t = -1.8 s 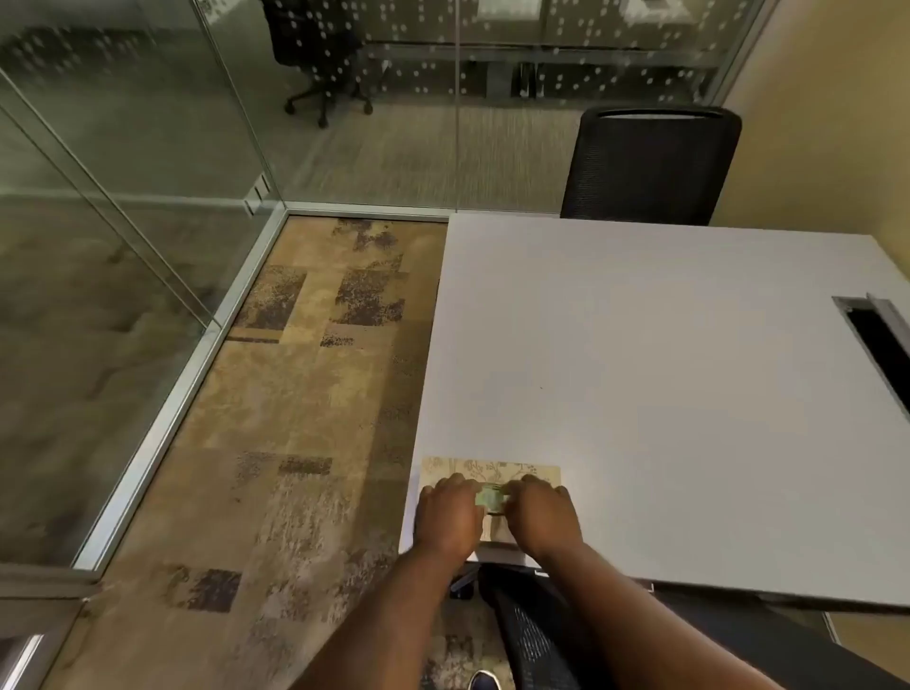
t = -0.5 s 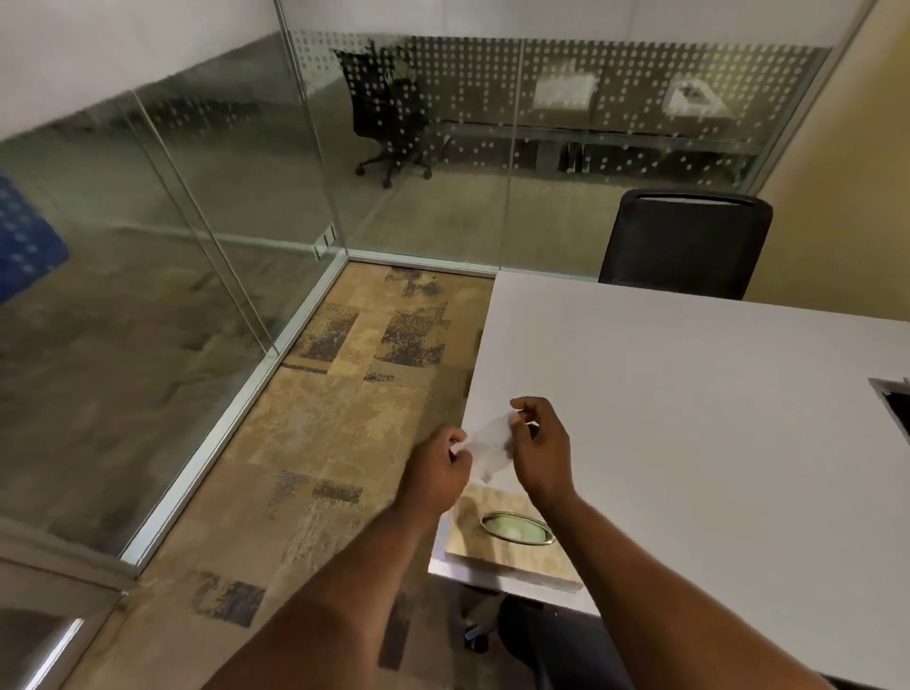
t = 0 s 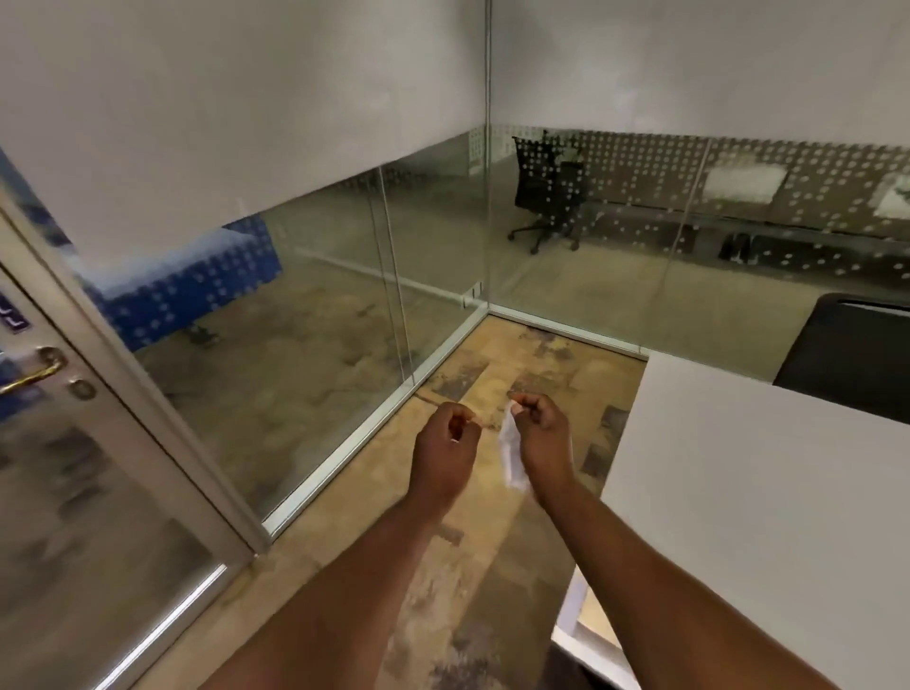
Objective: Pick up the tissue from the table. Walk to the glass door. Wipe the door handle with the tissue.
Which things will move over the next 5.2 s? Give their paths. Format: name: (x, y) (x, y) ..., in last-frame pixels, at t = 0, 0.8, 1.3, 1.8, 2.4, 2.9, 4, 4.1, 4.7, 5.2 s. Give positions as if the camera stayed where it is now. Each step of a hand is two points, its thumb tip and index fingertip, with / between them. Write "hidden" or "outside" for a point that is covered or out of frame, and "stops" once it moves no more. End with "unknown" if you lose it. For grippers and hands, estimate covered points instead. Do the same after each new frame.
white paper tissue: (512, 447) (165, 387) (38, 357) outside outside (61, 309) (49, 371) (48, 373) (23, 376) outside
left hand: (478, 425)/(478, 426) (126, 383)/(123, 384) (4, 356)/(0, 344) outside outside outside stops
right hand: (519, 410)/(511, 399) (181, 348)/(164, 340) (42, 333)/(63, 349) outside outside (64, 315)/(59, 303) (72, 365)/(39, 358) (76, 368)/(39, 360) (39, 374)/(23, 369) (13, 394)/outside

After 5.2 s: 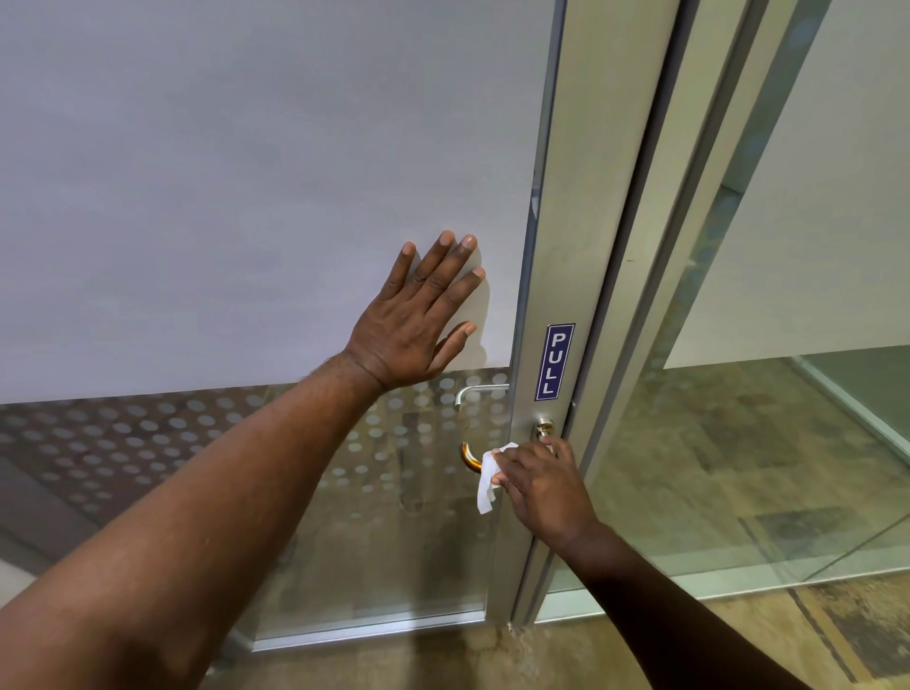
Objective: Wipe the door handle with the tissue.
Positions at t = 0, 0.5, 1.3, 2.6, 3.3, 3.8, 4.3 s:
white paper tissue: (491, 475) (456, 468) (454, 442) (558, 424) (564, 442) (562, 438) (531, 437)
left hand: (466, 311)/(471, 252) (466, 311)/(471, 251) (466, 320)/(472, 258) (558, 437)/(544, 420) (512, 400)/(517, 385) (467, 314)/(471, 254) (458, 301)/(455, 240)
right hand: (504, 482)/(495, 459) (468, 467)/(477, 463) (473, 424)/(474, 450) (557, 433)/(567, 404) (565, 446)/(568, 431) (572, 451)/(566, 435) (537, 446)/(527, 445)

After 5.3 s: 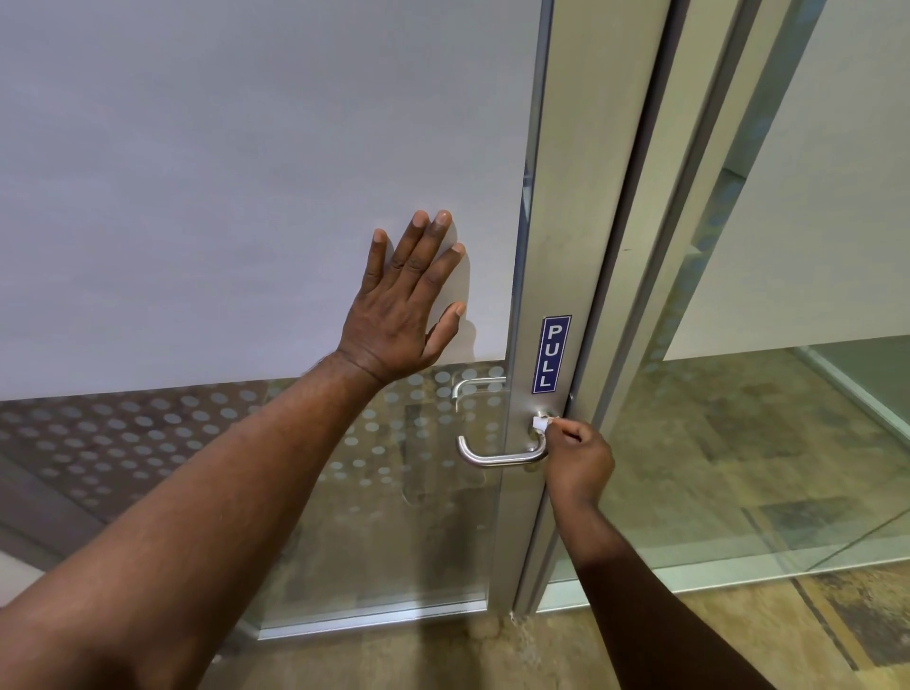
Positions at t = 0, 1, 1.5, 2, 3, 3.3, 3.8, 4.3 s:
white paper tissue: (540, 423) (543, 441) (565, 455) (548, 424) (536, 411) (539, 424) (542, 422) (538, 429)
left hand: (451, 293)/(445, 229) (452, 295)/(447, 232) (495, 360)/(495, 320) (550, 423)/(544, 435) (550, 419)/(532, 388) (526, 416)/(535, 398) (524, 422)/(527, 390) (516, 414)/(525, 396)
right hand: (545, 426)/(548, 424) (545, 453)/(542, 444) (574, 468)/(570, 448) (552, 430)/(558, 411) (550, 408)/(552, 405) (559, 406)/(558, 401) (551, 424)/(543, 405) (553, 429)/(547, 409)

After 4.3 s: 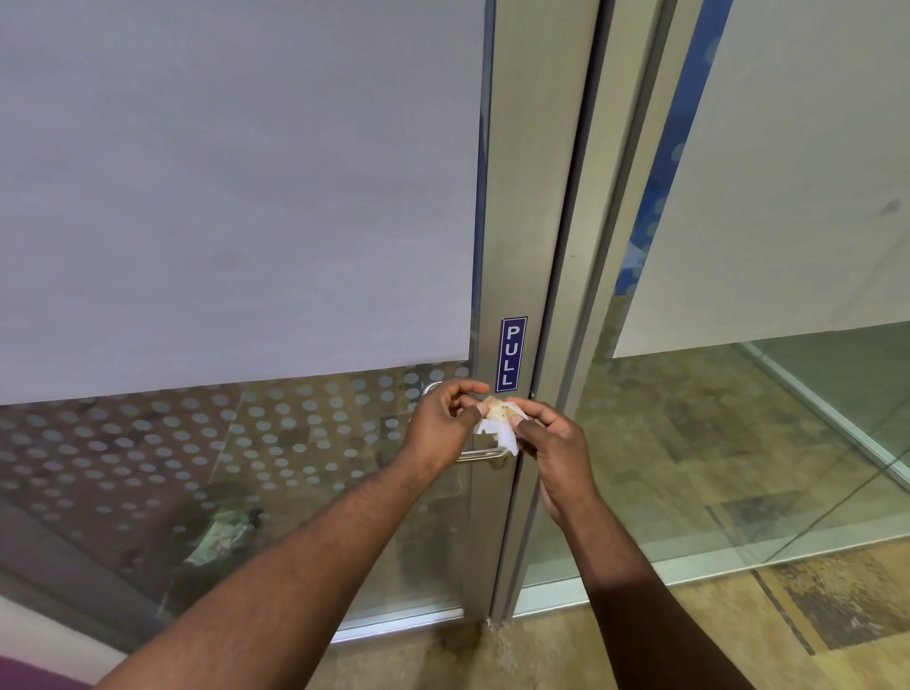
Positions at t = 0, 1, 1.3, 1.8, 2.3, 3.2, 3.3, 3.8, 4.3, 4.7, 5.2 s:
white paper tissue: (499, 423) (519, 423) (525, 425) (510, 421) (504, 419) (494, 434) (494, 435) (514, 420) (497, 413) (503, 410) (508, 439)
left hand: (479, 409)/(487, 392) (468, 390)/(474, 375) (432, 318)/(437, 289) (406, 301)/(415, 261) (408, 298)/(415, 255) stops
right hand: (513, 422)/(507, 404) (529, 434)/(536, 419) (527, 435)/(532, 422) (515, 425)/(515, 421) (504, 418)/(513, 421) (488, 454)/(486, 445) (491, 454)/(489, 446) (516, 425)/(525, 415) (490, 418)/(498, 412) (503, 414)/(505, 414) (508, 447)/(509, 442)

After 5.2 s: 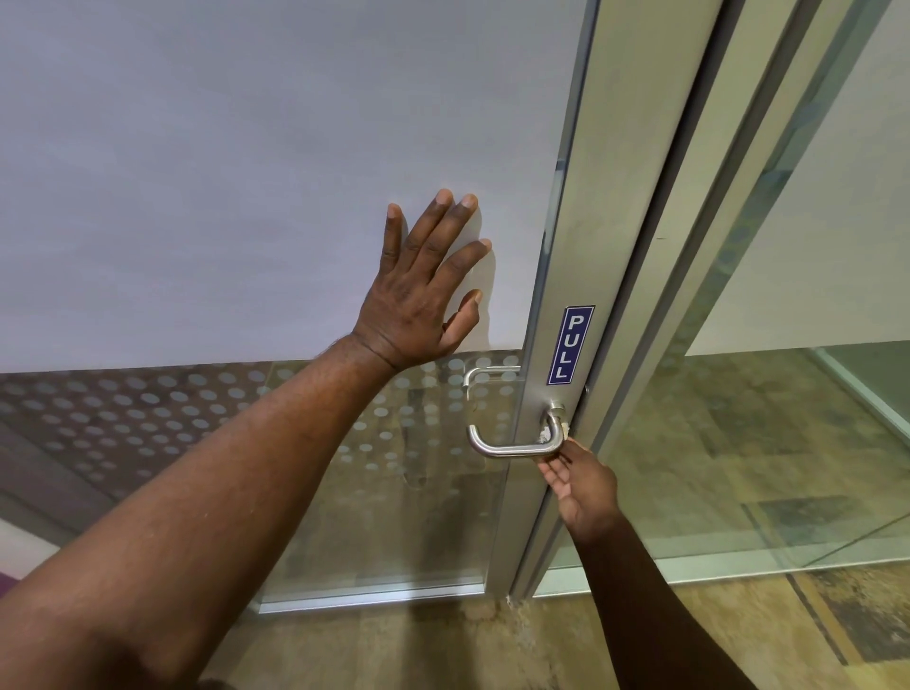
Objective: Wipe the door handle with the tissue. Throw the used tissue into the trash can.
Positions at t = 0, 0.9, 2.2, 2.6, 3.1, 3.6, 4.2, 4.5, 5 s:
white paper tissue: (555, 434) (560, 422) (473, 432) (456, 435) (449, 456) (308, 513) outside outside outside
left hand: (468, 282)/(476, 228) (469, 281)/(475, 231) (471, 283)/(477, 227) (470, 286)/(477, 232) (416, 408)/(417, 365) (294, 541)/(297, 505) outside outside outside
right hand: (554, 442)/(555, 437) (559, 422)/(562, 417) (469, 444)/(474, 432) (460, 444)/(458, 432) (437, 456)/(433, 447) (335, 525)/(310, 500) outside/(50, 672) outside outside

